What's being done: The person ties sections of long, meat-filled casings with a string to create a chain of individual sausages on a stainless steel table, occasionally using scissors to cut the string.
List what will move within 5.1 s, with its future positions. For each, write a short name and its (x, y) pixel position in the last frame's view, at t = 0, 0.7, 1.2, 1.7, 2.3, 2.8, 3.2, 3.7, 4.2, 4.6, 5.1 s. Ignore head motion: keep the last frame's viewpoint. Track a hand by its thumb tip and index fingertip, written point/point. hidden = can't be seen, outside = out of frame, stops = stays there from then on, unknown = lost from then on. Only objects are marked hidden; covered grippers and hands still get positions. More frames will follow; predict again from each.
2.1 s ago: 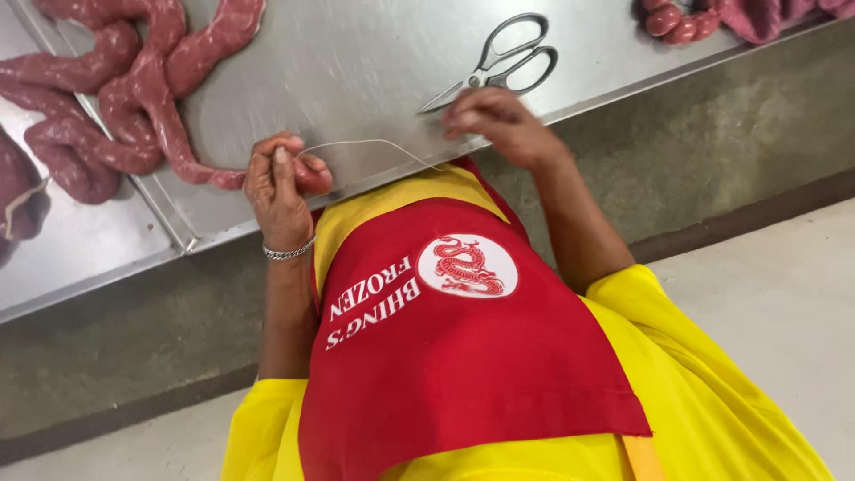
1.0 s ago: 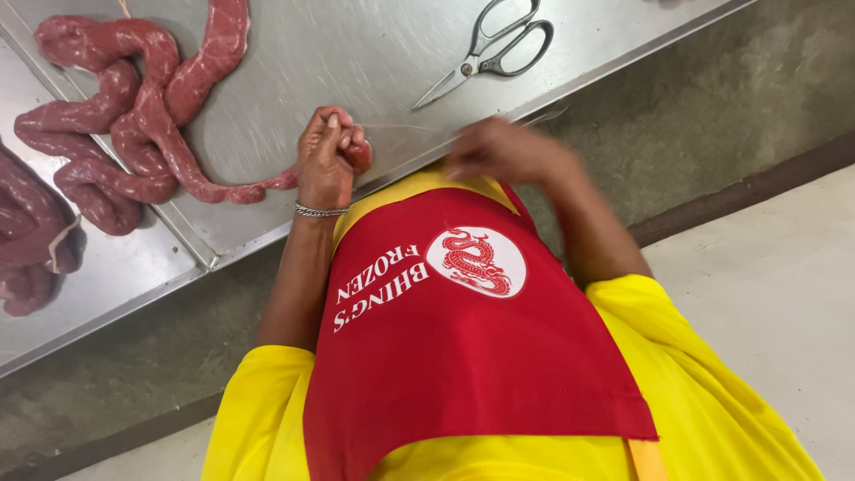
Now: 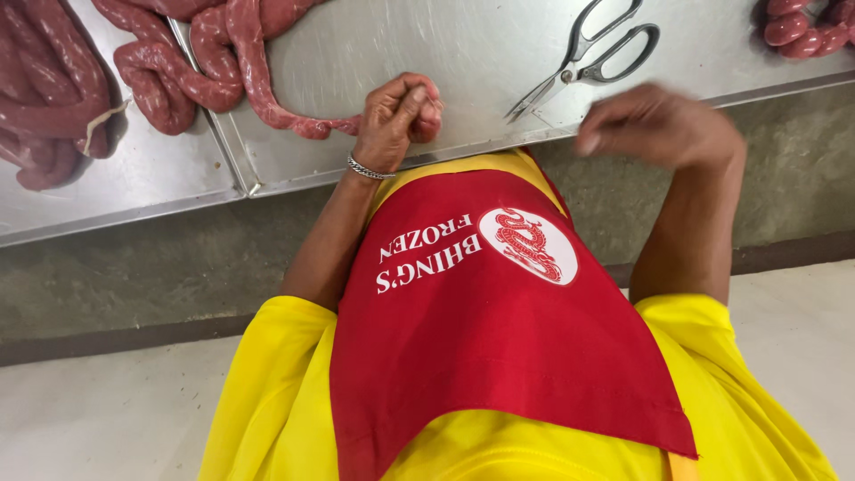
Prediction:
long meat-filled sausage casing: (247, 47) (243, 31) (257, 25) (275, 26) (272, 6) outside outside (366, 12) (358, 27) (348, 77) (343, 95)
thin white string: (534, 114) (453, 91) (467, 135) (479, 130) (537, 145) (504, 98) (506, 110) (504, 110) (518, 78) (518, 78) hidden
gray-handled scissors: (568, 73) (568, 73) (568, 73) (568, 73) (568, 73) (568, 73) (568, 73) (568, 73) (568, 73) (630, 56) (702, 21)
open metal safety pin: hidden hidden hidden hidden hidden hidden hidden hidden outside (806, 41) (806, 41)
chain of small tied sausages: (806, 29) (806, 29) hidden hidden hidden hidden hidden hidden hidden outside outside
left hand: (426, 93)/(435, 98) (452, 95)/(453, 77) (429, 85)/(440, 89) (408, 31)/(417, 36) (456, 43)/(460, 49) (493, 94)/(495, 50) (510, 96)/(502, 55) (516, 100)/(495, 53) (491, 96)/(474, 75) (484, 100)/(468, 93) (462, 100)/(437, 64)
right hand: (570, 153)/(567, 147) (453, 121)/(450, 106) (543, 176)/(543, 177) (577, 146)/(570, 155) (649, 184)/(649, 194) unknown

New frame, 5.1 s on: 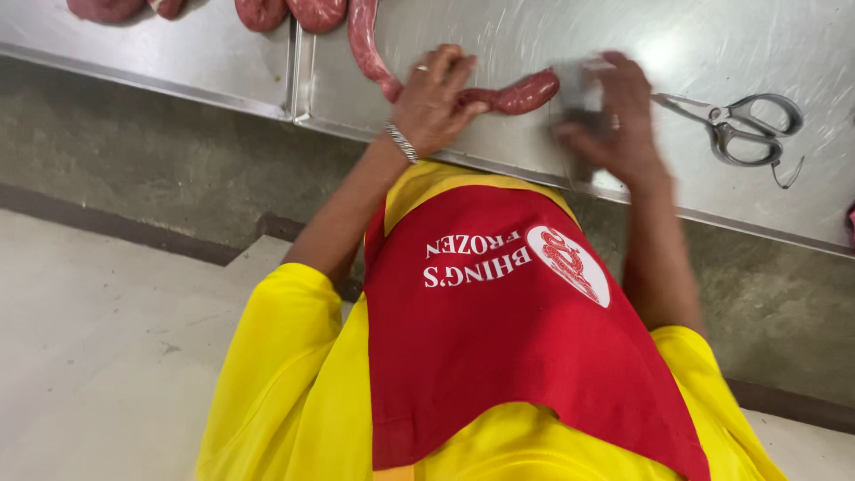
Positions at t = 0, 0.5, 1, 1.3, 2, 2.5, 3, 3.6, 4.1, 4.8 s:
long meat-filled sausage casing: (366, 47) outside outside (492, 40) (453, 24) (398, 27) (400, 10) (407, 6) outside outside
left hand: (481, 108)/(473, 61) (366, 50)/(345, 10) (383, 26)/outside (450, 80)/(436, 37) (458, 34)/(452, 25) (379, 26)/(399, 72) (385, 13)/(403, 65) outside/(403, 44) outside/(372, 41) outside/(301, 20)
right hand: (575, 126)/(589, 94) (715, 44)/(700, 22) (505, 37)/(502, 2) (565, 176)/(554, 157) (450, 109)/(460, 85) (415, 142)/(432, 117) (426, 123)/(440, 114) (482, 108)/(501, 113) (513, 94)/(528, 107) (559, 108)/(568, 119)

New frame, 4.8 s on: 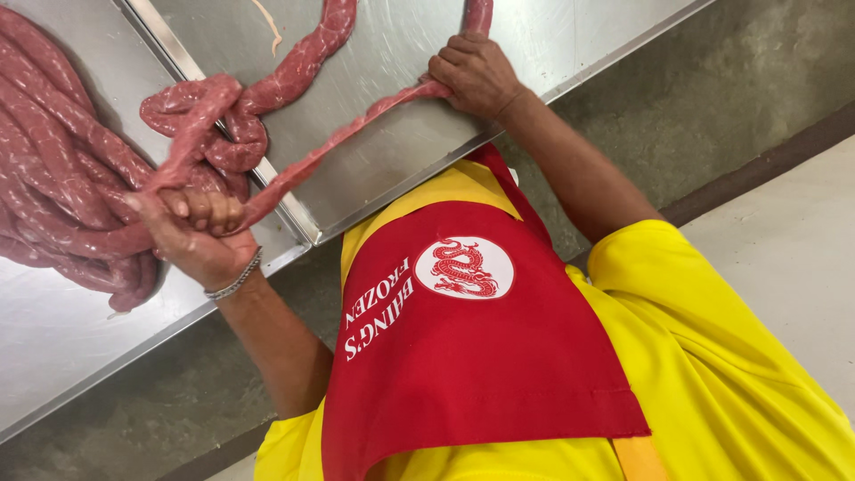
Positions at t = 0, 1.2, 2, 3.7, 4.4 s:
long meat-filled sausage casing: (187, 147) (235, 149) (237, 151) (206, 184) (212, 166)
left hand: (134, 201)/(189, 218) (227, 190)/(274, 198) (193, 206)/(246, 213) (358, 133)/(334, 122) (372, 161)/(329, 146)
right hand: (417, 82)/(435, 79) (340, 220)/(274, 150) (334, 133)/(313, 108) unknown

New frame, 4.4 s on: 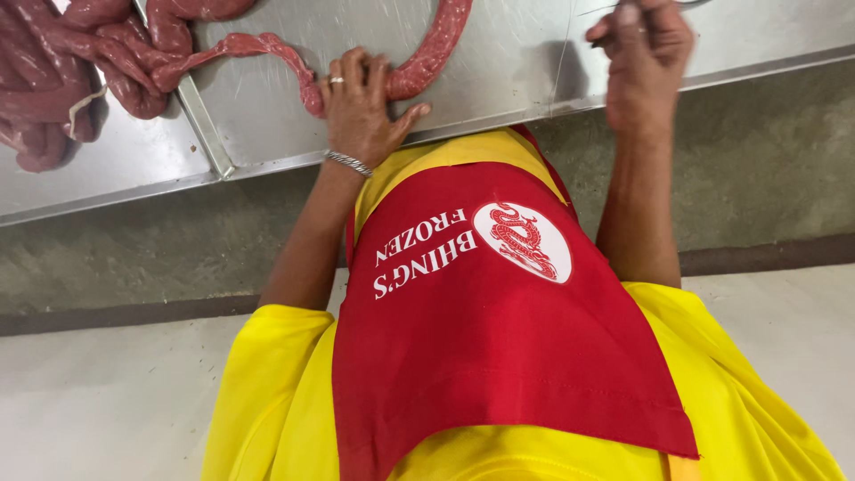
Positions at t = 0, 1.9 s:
left hand: (429, 110)/(390, 75) (466, 102)/(443, 49)

